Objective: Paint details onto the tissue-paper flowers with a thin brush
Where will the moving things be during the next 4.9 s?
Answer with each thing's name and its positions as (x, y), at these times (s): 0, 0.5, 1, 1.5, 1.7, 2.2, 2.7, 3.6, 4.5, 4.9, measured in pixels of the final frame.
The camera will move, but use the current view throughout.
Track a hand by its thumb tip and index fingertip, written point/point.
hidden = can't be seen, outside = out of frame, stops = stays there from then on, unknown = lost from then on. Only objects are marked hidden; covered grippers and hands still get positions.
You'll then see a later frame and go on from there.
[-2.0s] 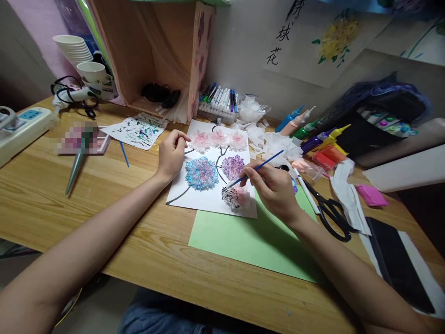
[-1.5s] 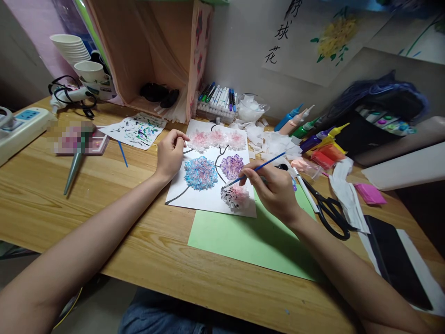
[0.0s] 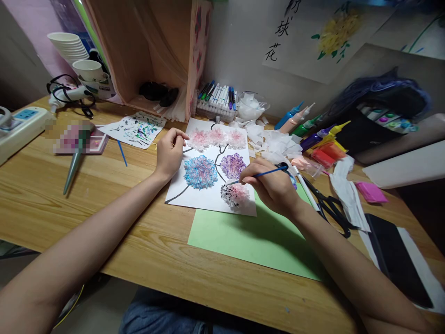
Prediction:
thin blue paintbrush: (257, 175) (264, 173) (269, 174) (391, 115) (340, 124) (336, 133) (285, 158) (260, 168) (296, 198) (294, 192)
left hand: (180, 137)/(188, 140) (180, 137)/(188, 141) (179, 138)/(188, 140) (180, 136)/(187, 138) (179, 136)/(187, 138) (179, 136)/(185, 137) (179, 137)/(187, 139) (179, 138)/(187, 139) (168, 136)/(172, 143) (174, 147)/(173, 157)
right hand: (246, 180)/(242, 185) (252, 179)/(246, 184) (254, 178)/(247, 182) (360, 115)/(332, 140) (325, 123)/(313, 144) (346, 112)/(322, 139) (279, 155)/(265, 169) (253, 170)/(246, 175) (301, 196)/(283, 196) (308, 191)/(292, 192)

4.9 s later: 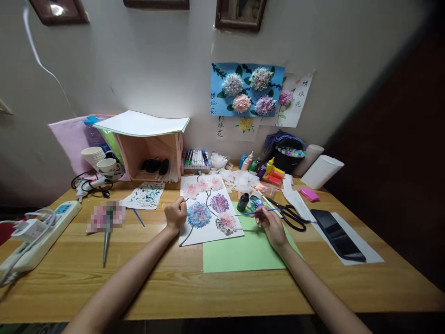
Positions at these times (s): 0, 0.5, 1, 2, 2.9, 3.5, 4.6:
thin blue paintbrush: (254, 212) (256, 214) (259, 204) (240, 227) (152, 210) stops
thin blue paintbrush: (138, 216) (138, 216) (138, 216) (138, 216) (135, 217) (180, 219) (229, 182)
left hand: (179, 203)/(180, 210) (217, 249)/(211, 253) (219, 249)/(218, 253) (231, 241)/(234, 250) (135, 225)/(133, 227) (180, 230)/(177, 236) (180, 203)/(182, 213)
right hand: (262, 210)/(257, 212) (265, 210)/(259, 212) (256, 202)/(249, 206) (238, 228)/(228, 221) (155, 218)/(148, 214) (185, 218)/(174, 213) (223, 183)/(225, 187)

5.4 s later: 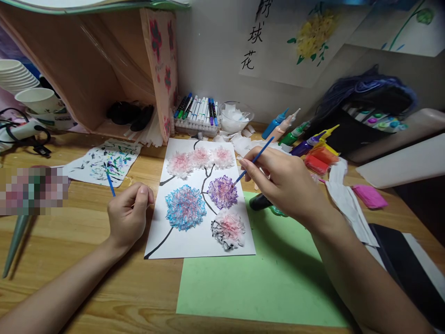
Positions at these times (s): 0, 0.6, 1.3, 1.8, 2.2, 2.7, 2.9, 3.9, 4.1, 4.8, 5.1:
thin blue paintbrush: (252, 162) (253, 162) (261, 157) (261, 159) (261, 161) (263, 156) (253, 162) (258, 155) (253, 157) (258, 158) (262, 160)
right hand: (243, 162)/(243, 169) (241, 165)/(242, 172) (248, 158)/(247, 167) (247, 160)/(246, 167) (247, 163)/(246, 169) (251, 156)/(249, 162) (242, 162)/(244, 165) (244, 156)/(245, 163) (243, 157)/(245, 162) (246, 157)/(251, 167) (250, 160)/(253, 170)

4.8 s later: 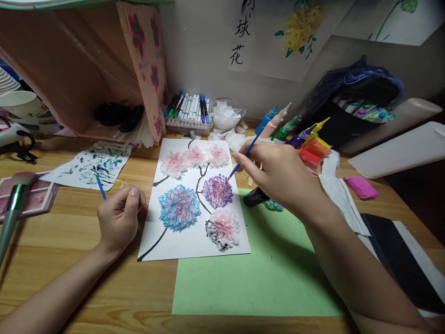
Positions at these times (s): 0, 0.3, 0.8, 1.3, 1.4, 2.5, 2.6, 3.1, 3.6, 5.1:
thin blue paintbrush: (245, 155) (249, 156) (245, 162) (243, 164) (245, 164) (239, 166) (244, 164) (238, 165) (236, 167) (242, 174)
right hand: (236, 155)/(242, 164) (239, 157)/(243, 167) (236, 165)/(239, 174) (235, 167)/(240, 176) (236, 166)/(241, 175) (230, 170)/(234, 176) (231, 168)/(234, 174) (226, 171)/(230, 176) (227, 170)/(229, 176) (231, 182)/(234, 185)

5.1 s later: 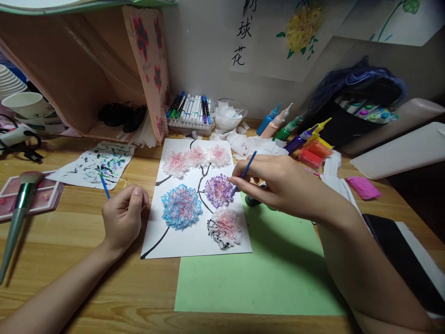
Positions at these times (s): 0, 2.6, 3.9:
thin blue paintbrush: (244, 173) hidden (256, 245)
white sheet with tissue-paper flowers: (197, 196) (207, 209) (190, 195)
left hand: (140, 190)/(144, 207) (155, 229)/(147, 223) (136, 190)/(134, 187)

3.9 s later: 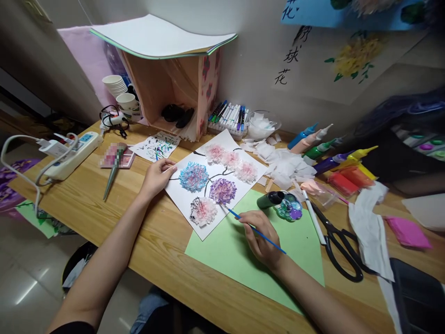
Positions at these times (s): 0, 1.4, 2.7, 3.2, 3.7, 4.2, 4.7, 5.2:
thin blue paintbrush: (253, 228) (269, 226) (272, 218) (275, 220) (268, 218) (262, 215) (262, 221) (252, 220)
right hand: (247, 226)/(239, 223) (260, 222)/(253, 220) (265, 215)/(258, 214) (267, 216)/(260, 214) (260, 214)/(254, 208) (258, 214)/(251, 209) (254, 219)/(246, 212) (247, 220)/(239, 210)

